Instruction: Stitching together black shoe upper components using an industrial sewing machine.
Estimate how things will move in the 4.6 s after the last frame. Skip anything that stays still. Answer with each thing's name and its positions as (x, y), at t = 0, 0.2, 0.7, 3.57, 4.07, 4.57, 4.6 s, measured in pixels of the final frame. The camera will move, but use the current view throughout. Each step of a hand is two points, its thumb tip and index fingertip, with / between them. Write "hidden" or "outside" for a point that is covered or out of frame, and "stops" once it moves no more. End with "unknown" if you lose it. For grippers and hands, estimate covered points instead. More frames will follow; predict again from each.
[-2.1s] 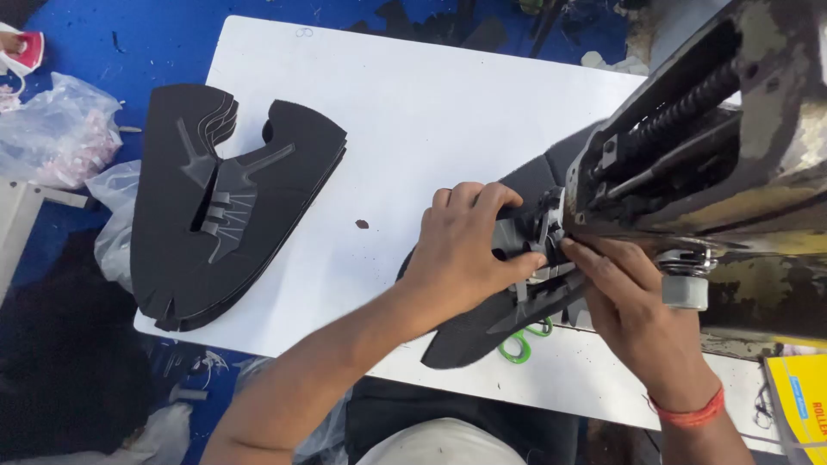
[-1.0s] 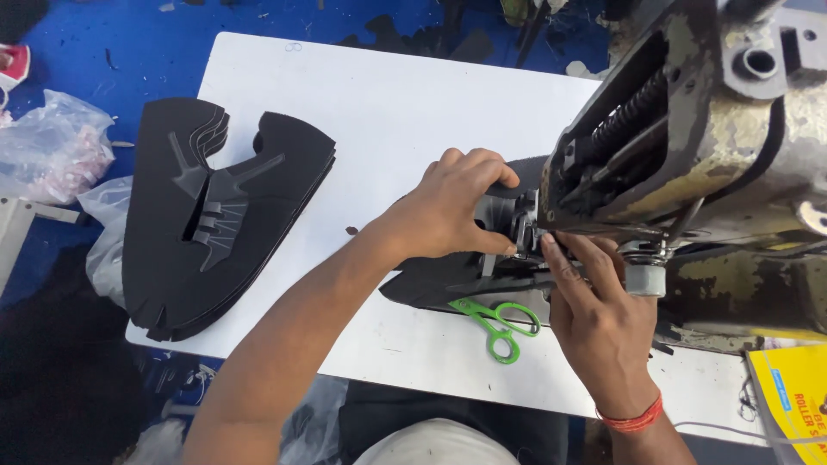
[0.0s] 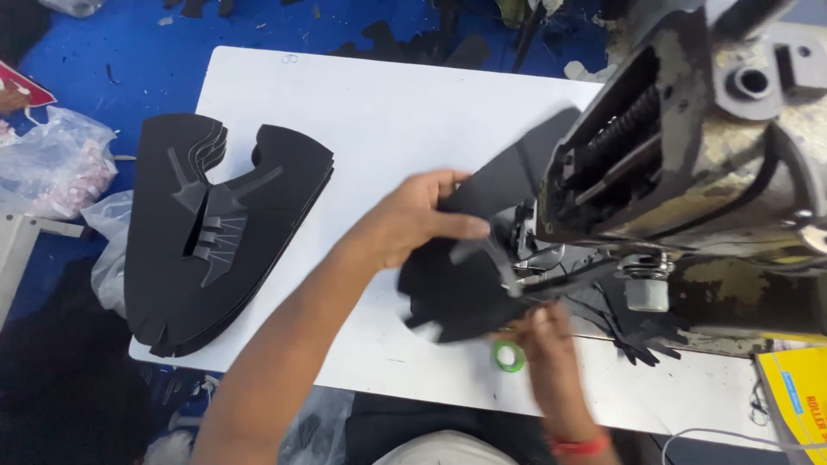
black shoe upper: (498, 252) (504, 252) (500, 253) (525, 235) stops
left hand: (483, 234)/(490, 189) (489, 274)/(473, 247) (490, 281)/(494, 259) unknown
right hand: (540, 314)/(533, 309) (606, 287)/(683, 255) (576, 289)/(534, 250) unknown

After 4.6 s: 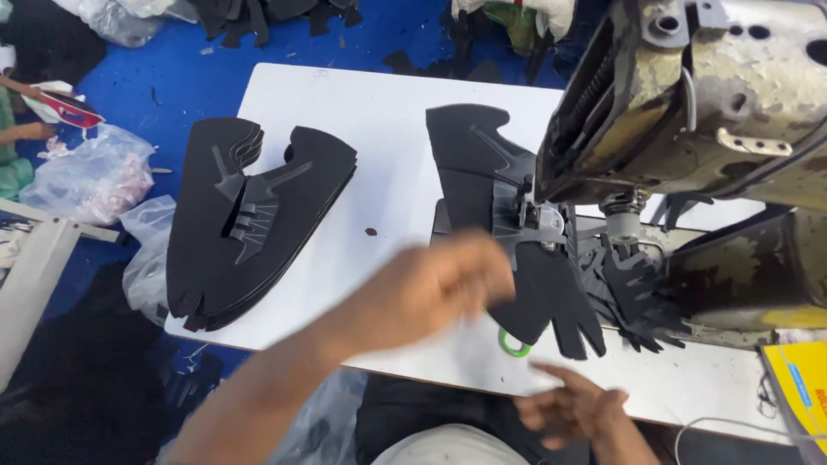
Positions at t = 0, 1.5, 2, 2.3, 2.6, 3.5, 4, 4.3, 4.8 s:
black shoe upper: (509, 222) (490, 235) (503, 222) (500, 224) (502, 235) (493, 257) (493, 253) stops
left hand: (498, 287)/(506, 286) (493, 203)/(496, 157) (559, 183)/(572, 163) (564, 180)/(568, 162) (531, 165)/(534, 136) (490, 249)/(475, 198) (492, 253)/(486, 205) stops
right hand: (623, 380)/(537, 372) (554, 254)/(518, 224) (536, 261)/(519, 232) (537, 260)/(519, 231) (554, 254)/(537, 226) (513, 248)/(510, 226) (515, 261)/(511, 236) (517, 263)/(510, 238) (519, 268)/(506, 238)

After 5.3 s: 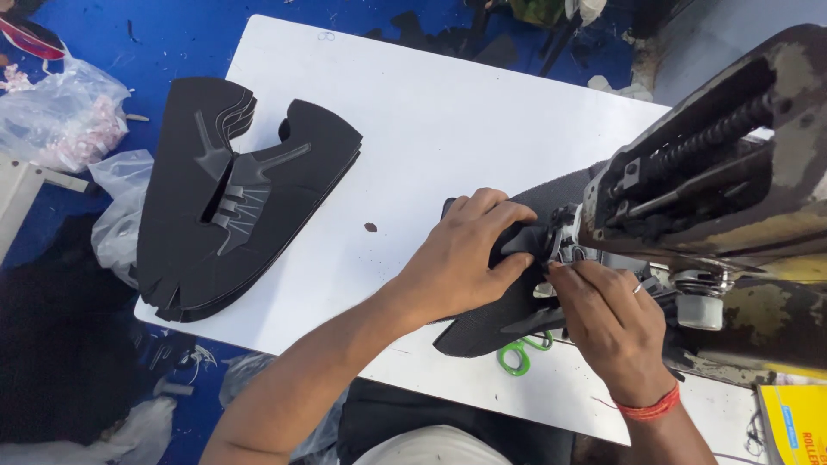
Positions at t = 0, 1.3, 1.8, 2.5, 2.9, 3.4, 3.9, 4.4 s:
black shoe upper: (521, 252) (527, 258) (536, 256) (542, 240) (546, 235) (534, 237) stops
left hand: (526, 266)/(529, 219) (544, 269)/(521, 216) (549, 271)/(521, 211) (547, 267)/(551, 196) (545, 263)/(564, 192) (534, 254)/(533, 225) (534, 264)/(522, 246) (533, 261)/(519, 242)
right hand: (557, 277)/(557, 266) (571, 285)/(560, 259) (588, 277)/(571, 252) (580, 282)/(574, 252) (574, 284)/(575, 252) (594, 323)/(578, 325) (597, 292)/(567, 249) (599, 296)/(564, 248)

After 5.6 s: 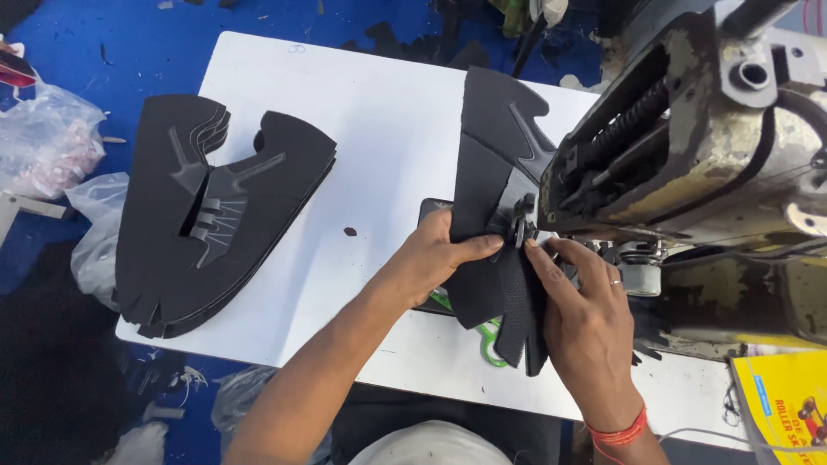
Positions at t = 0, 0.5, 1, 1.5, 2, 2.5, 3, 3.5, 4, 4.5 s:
black shoe upper: (508, 220) (522, 223) (512, 226) (494, 225) (492, 224) (517, 204) (510, 205) (524, 208) (534, 206) (501, 175)
left hand: (501, 243)/(501, 234) (507, 238)/(498, 228) (508, 261)/(504, 233) (526, 269)/(523, 265) (528, 268)/(520, 266) (519, 252)/(505, 220) (526, 258)/(491, 197) (531, 263)/(504, 189) (523, 251)/(525, 167) (505, 245)/(490, 174)
right hand: (555, 285)/(531, 244) (592, 320)/(592, 287) (616, 256)/(636, 237) (601, 254)/(616, 250) (601, 255)/(618, 260) (593, 289)/(596, 274) (586, 299)/(587, 283) (585, 305)/(592, 274) (571, 305)/(580, 274) (592, 237)/(595, 236)

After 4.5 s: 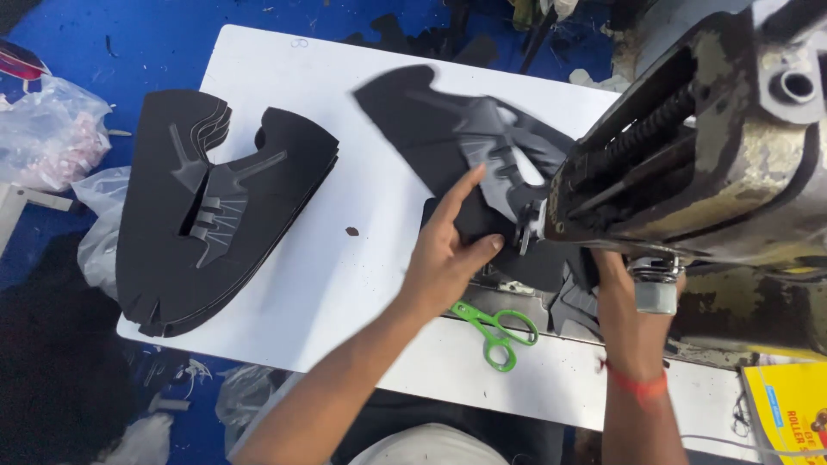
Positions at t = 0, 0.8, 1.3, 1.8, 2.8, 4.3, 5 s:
black shoe upper: (217, 211) (217, 211) (217, 211) (217, 211) (212, 220) (538, 399) (536, 382)
gray pronged eyestay overlay: hidden hidden hidden (671, 294) (544, 376) (542, 433) (535, 399)
left hand: (507, 248)/(492, 174) outside/(674, 449) unknown
right hand: (598, 240)/(602, 238) (609, 281)/(630, 294) (626, 279)/(634, 280) (709, 304)/(706, 295) (567, 382)/(564, 368) (577, 431)/(589, 409) (609, 385)/(596, 354)

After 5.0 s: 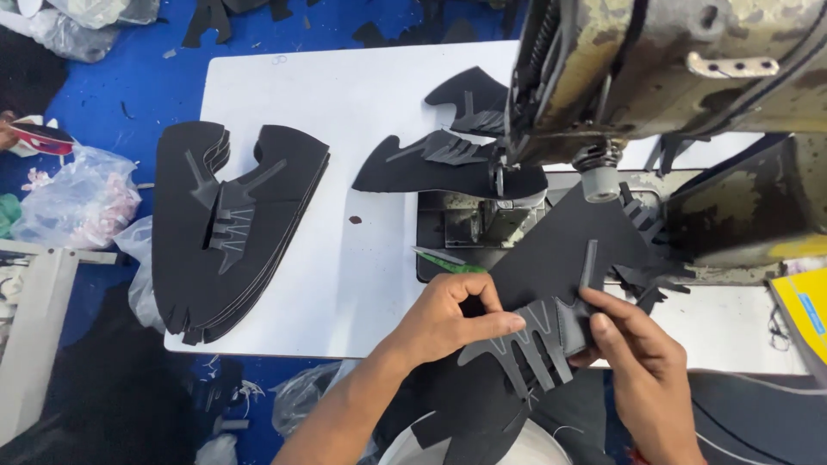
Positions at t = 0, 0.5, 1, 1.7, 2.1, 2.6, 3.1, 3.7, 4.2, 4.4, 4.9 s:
black shoe upper: (530, 329) (534, 325) (531, 325) (531, 323) (532, 322) (532, 324) (535, 317) (537, 315) (539, 307) (533, 300) (480, 290)
gray pronged eyestay overlay: (527, 341) (528, 337) (529, 336) (528, 334) (528, 333) (529, 338) (524, 343) (520, 347) (517, 337) (510, 329) (453, 299)
left hand: (517, 325)/(492, 327) (516, 325)/(486, 324) (517, 322)/(487, 323) (519, 321)/(488, 322) (520, 322)/(489, 321) (523, 325)/(491, 326) (525, 328)/(502, 309) (532, 321)/(537, 270) (528, 310)/(532, 271) (521, 298)/(524, 266) (471, 263)/(471, 252)
right hand: (598, 318)/(585, 294) (597, 314)/(582, 290) (597, 314)/(583, 290) (603, 314)/(586, 290) (591, 324)/(579, 296) (567, 344)/(582, 312) (567, 350)/(562, 324) (567, 354)/(568, 325) (564, 348)/(564, 318) (554, 338)/(556, 309) (498, 318)/(509, 282)

